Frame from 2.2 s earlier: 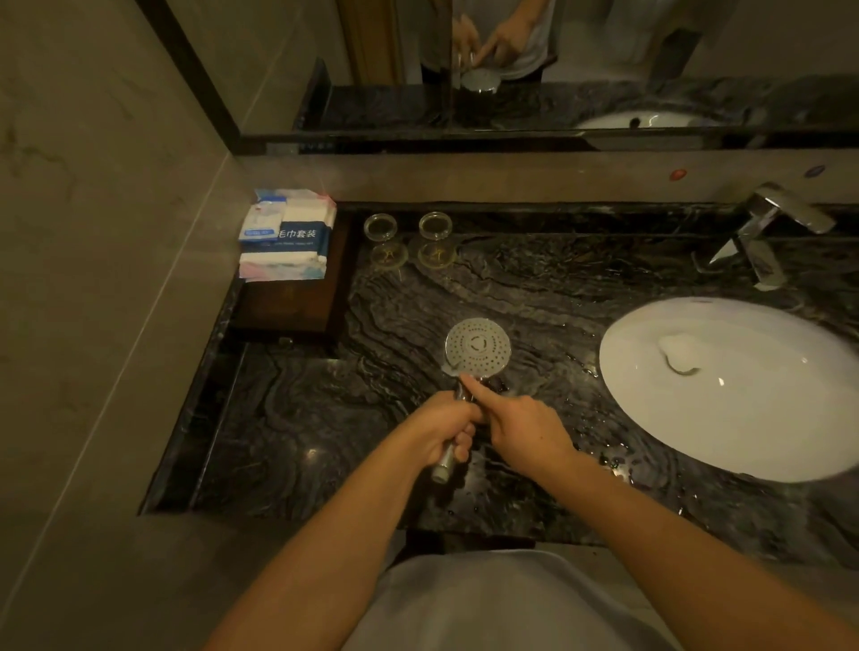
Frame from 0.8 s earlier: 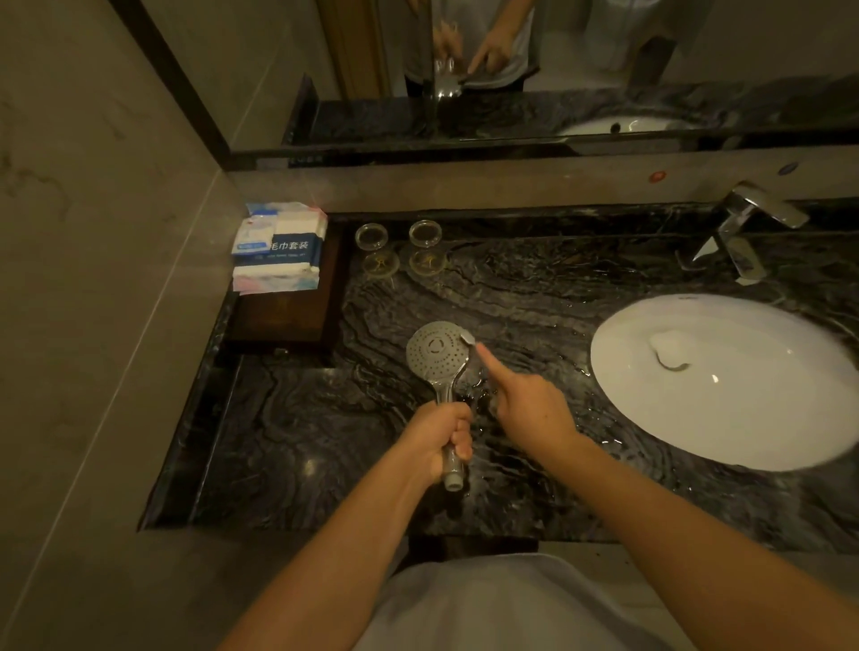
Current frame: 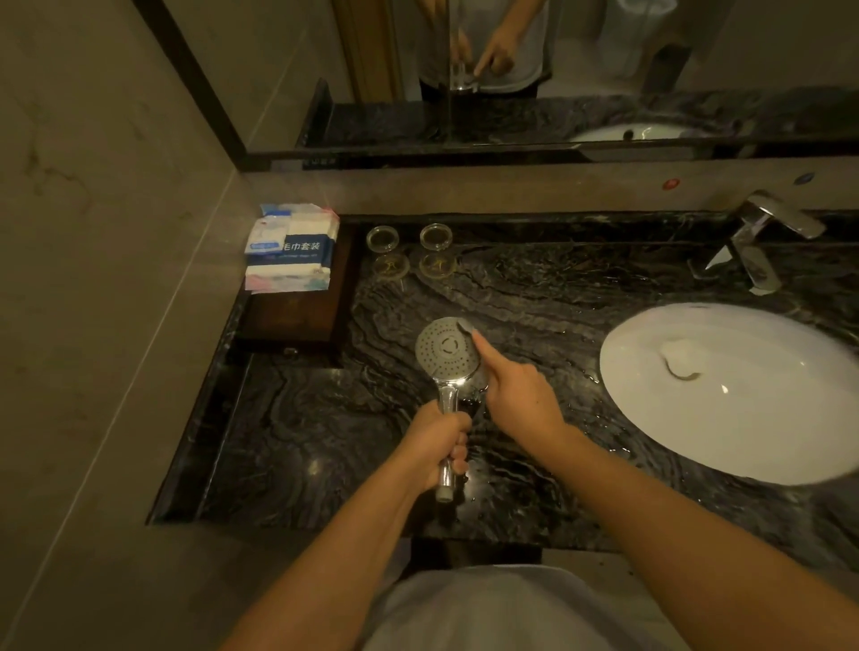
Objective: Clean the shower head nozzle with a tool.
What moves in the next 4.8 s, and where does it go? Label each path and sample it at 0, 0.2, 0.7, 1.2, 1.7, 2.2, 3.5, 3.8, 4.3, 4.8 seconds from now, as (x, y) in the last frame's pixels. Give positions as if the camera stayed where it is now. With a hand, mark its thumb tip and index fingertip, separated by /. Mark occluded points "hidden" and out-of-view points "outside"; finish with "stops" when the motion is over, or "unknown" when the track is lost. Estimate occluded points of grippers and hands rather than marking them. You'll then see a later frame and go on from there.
chrome handheld shower head: (448, 393) (443, 392) (456, 396) (445, 386) (454, 396) (446, 389) (466, 393) (460, 386) (453, 388) (455, 397)
slim toothbrush: (485, 356) (488, 376) (484, 352) (490, 359) (484, 351) (482, 386) (498, 350) (507, 351) (494, 387) (488, 350)
left hand: (465, 431)/(460, 419) (464, 428)/(460, 417) (466, 429)/(470, 421) (459, 421)/(462, 413) (464, 428)/(468, 420) (458, 423)/(464, 415) (476, 430)/(479, 420) (473, 422)/(474, 410) (475, 420)/(480, 411) (462, 428)/(468, 418)
right hand: (489, 371)/(475, 323) (498, 405)/(480, 350) (488, 371)/(474, 323) (499, 381)/(484, 329) (491, 373)/(472, 322) (493, 412)/(478, 355) (500, 369)/(491, 319) (507, 369)/(499, 321) (492, 412)/(484, 363) (494, 369)/(475, 320)

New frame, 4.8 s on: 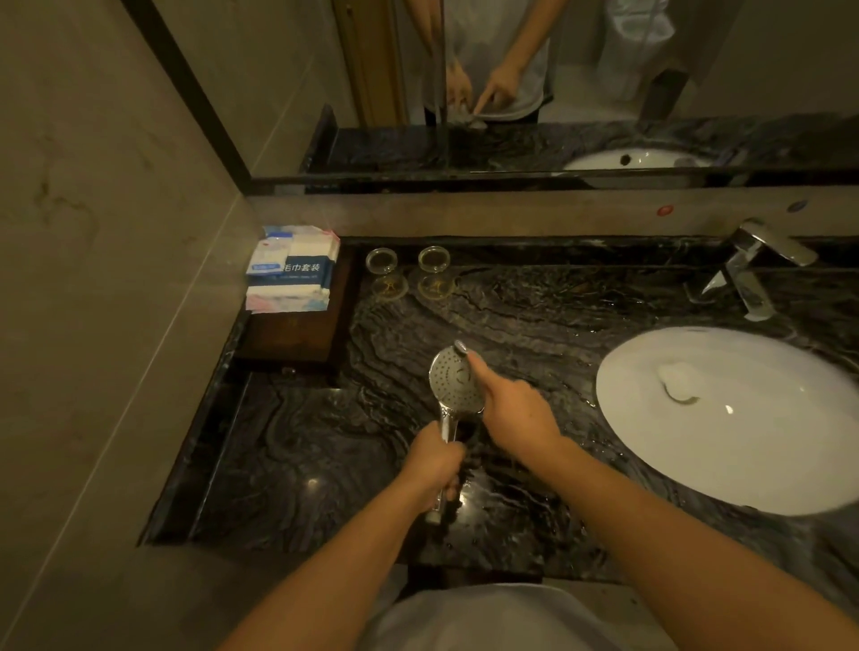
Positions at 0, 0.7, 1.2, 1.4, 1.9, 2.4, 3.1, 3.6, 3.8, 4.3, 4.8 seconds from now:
chrome handheld shower head: (448, 421) (438, 419) (414, 398) (428, 398) (445, 406) (439, 411) (450, 415) (457, 429) (452, 437) (454, 428) (440, 417)
slim toothbrush: (482, 375) (467, 385) (453, 386) (458, 383) (481, 387) (492, 392) (487, 394) (497, 394) (497, 405) (492, 387) (483, 416)
left hand: (456, 453)/(461, 443) (437, 446)/(444, 435) (404, 427)/(409, 420) (425, 430)/(432, 422) (466, 442)/(462, 433) (466, 444)/(455, 436) (468, 452)/(466, 440) (467, 468)/(468, 458) (464, 472)/(464, 462) (463, 465)/(465, 454) (446, 452)/(453, 442)
right hand: (488, 394)/(470, 345) (484, 397)/(448, 357) (471, 386)/(434, 365) (476, 386)/(440, 357) (493, 408)/(467, 359) (503, 414)/(479, 364) (496, 415)/(477, 362) (504, 413)/(489, 363) (505, 424)/(490, 374) (494, 402)/(480, 354) (490, 436)/(470, 388)

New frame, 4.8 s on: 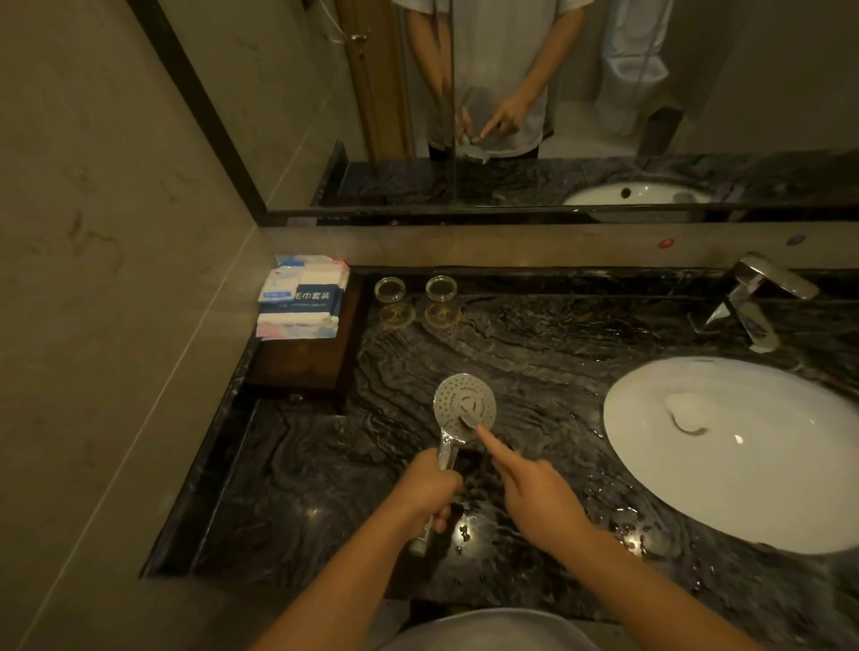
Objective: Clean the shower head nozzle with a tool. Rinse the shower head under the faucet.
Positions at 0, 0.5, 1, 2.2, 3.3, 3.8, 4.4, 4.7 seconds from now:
chrome handheld shower head: (448, 447) (465, 434) (464, 435) (464, 439) (390, 478) (470, 502) (815, 614) (830, 551)
slim toothbrush: (493, 447) (480, 440) (479, 439) (498, 434) (447, 457) (431, 473) stops
left hand: (454, 483)/(461, 472) (473, 471)/(482, 462) (475, 470)/(483, 464) (471, 483)/(475, 469) (412, 513)/(404, 503) (484, 547)/(480, 531) outside (858, 609)/(851, 589)
right hand: (499, 467)/(479, 418) (489, 466)/(466, 412) (487, 461)/(463, 415) (518, 450)/(494, 393) (443, 466)/(453, 467) (520, 463)/(525, 466) outside outside

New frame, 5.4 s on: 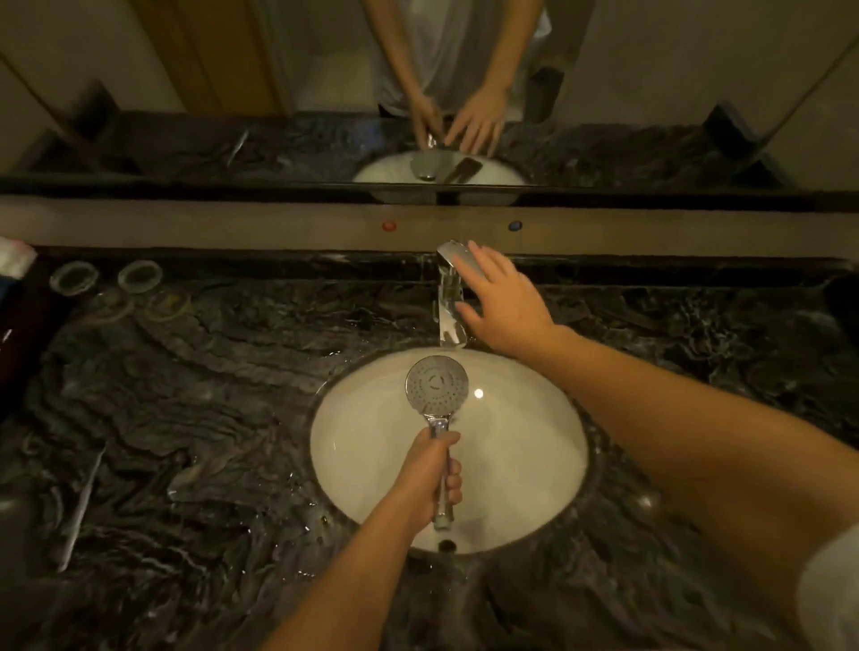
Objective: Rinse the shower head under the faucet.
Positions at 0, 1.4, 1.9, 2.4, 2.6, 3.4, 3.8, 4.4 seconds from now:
chrome handheld shower head: (439, 428) (459, 391) (462, 384) (447, 372) (441, 360) (384, 376) (436, 401) (453, 389)
left hand: (456, 440)/(456, 431) (479, 390)/(476, 396) (474, 382)/(480, 393) (461, 371)/(465, 373) (464, 355)/(458, 349) (404, 374)/(387, 376) (443, 410)/(435, 415) (460, 391)/(451, 392)
right hand: (458, 303)/(458, 253) (459, 265)/(428, 251) (455, 267)/(427, 252) stops

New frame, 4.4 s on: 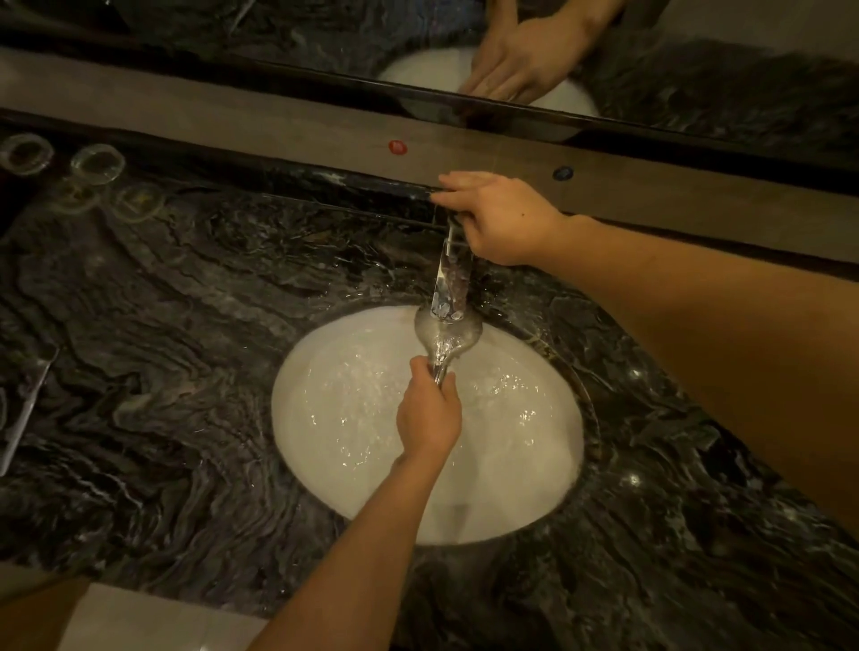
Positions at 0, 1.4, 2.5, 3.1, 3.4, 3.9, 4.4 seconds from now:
chrome handheld shower head: (439, 366) (384, 327) (443, 373) (441, 363) (435, 363) (424, 377) (374, 442)
chrome faucet lever: (471, 211) (469, 213) (472, 213) (472, 214) (474, 219) (476, 223) (487, 226)
left hand: (446, 371)/(436, 370) (388, 319)/(400, 316) (431, 354)/(452, 385) (431, 347)/(453, 377) (420, 346)/(445, 382) (411, 356)/(437, 390) (397, 446)/(392, 435)
right hand: (461, 217)/(434, 193) (457, 217)/(433, 193) (459, 218)/(433, 196) (461, 220)/(435, 198) (471, 230)/(440, 199) (472, 235)/(447, 203) (481, 463)/(488, 415)

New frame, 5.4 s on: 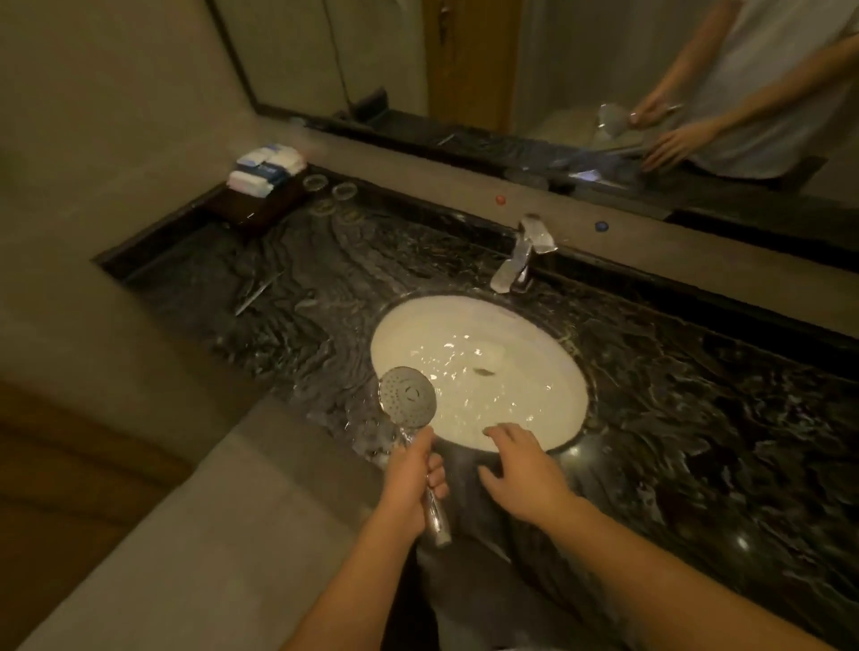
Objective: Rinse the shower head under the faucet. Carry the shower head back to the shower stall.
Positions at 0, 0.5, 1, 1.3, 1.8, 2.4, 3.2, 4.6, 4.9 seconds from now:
chrome handheld shower head: (413, 439) (314, 637) outside hidden hidden hidden hidden hidden hidden
left hand: (436, 432)/(432, 447) (351, 606)/(340, 638) outside unknown
right hand: (479, 462)/(485, 422) (399, 616)/(392, 545) outside outside unknown

